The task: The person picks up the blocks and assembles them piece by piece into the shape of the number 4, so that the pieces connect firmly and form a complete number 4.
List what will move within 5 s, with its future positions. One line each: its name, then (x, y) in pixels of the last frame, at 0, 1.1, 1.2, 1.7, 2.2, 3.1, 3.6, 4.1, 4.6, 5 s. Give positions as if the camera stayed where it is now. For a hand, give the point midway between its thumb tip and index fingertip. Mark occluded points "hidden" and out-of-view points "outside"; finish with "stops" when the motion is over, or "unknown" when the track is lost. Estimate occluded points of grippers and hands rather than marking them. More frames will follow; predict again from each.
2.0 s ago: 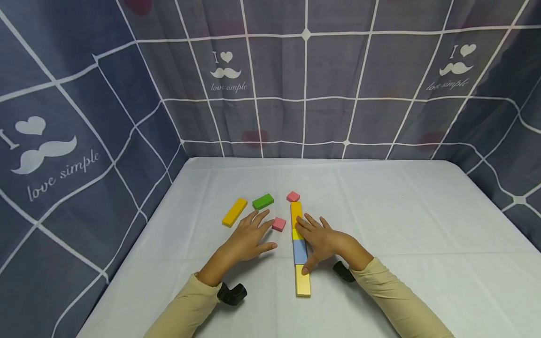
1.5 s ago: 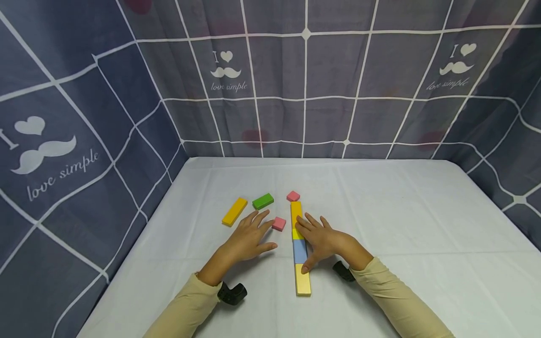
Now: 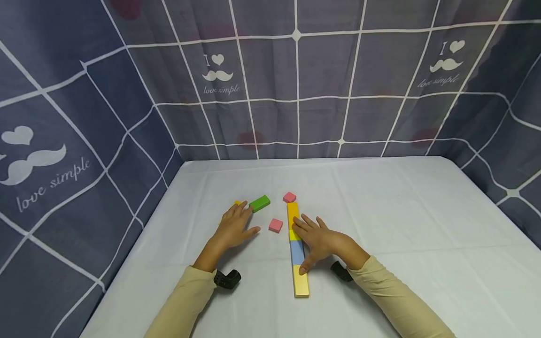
green rectangular block: (260, 203) (267, 205) (268, 206) (271, 213) (286, 216) (288, 218) (286, 222) (287, 222) (277, 227) (276, 231)
left hand: (255, 218) (265, 209) (264, 210) (270, 213) (284, 217) (287, 218) (287, 221) (287, 223) (275, 231) (275, 238)

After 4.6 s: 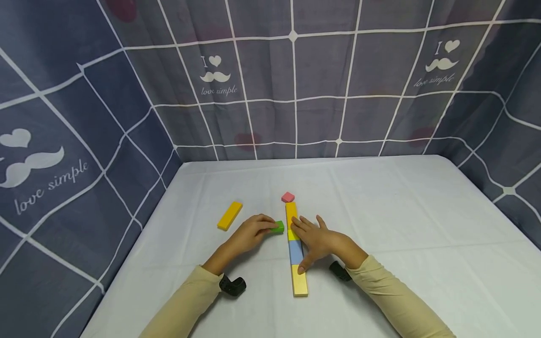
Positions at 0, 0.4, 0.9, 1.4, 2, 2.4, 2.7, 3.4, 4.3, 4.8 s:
left hand: (273, 231) (273, 237) (266, 235) (270, 236) (271, 239) (272, 240) (272, 239) (262, 228) (253, 233) (253, 237)

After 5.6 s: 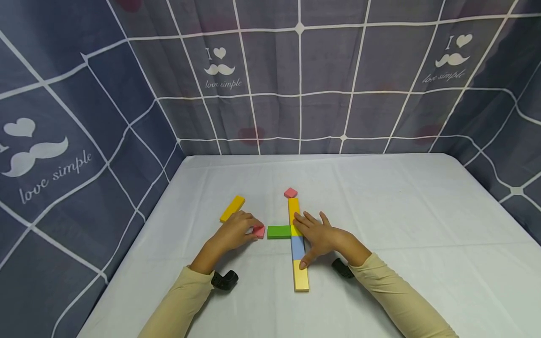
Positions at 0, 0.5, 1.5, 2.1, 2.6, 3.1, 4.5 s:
long yellow block: (232, 208) (232, 208) (232, 208) (233, 209) (241, 207) (251, 206) (262, 207)
left hand: (258, 236) (259, 235) (249, 223) (224, 225) (234, 223) (246, 221) (259, 223)

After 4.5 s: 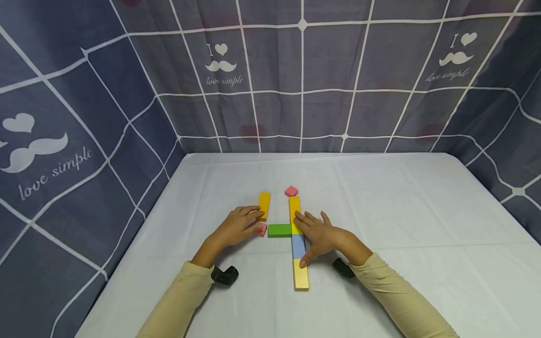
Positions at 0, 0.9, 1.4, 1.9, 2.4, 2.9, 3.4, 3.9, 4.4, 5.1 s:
small pink square block: (292, 191) (292, 191) (292, 191) (292, 191) (292, 191) (292, 191) (292, 191) (292, 191) (289, 192) (280, 191)

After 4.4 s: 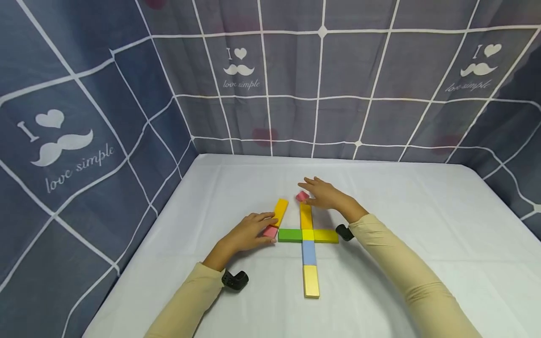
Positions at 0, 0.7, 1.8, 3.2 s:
small pink square block: (302, 196) (292, 196) (285, 196) (283, 197)
right hand: (300, 195) (291, 201) (283, 207) (281, 211)

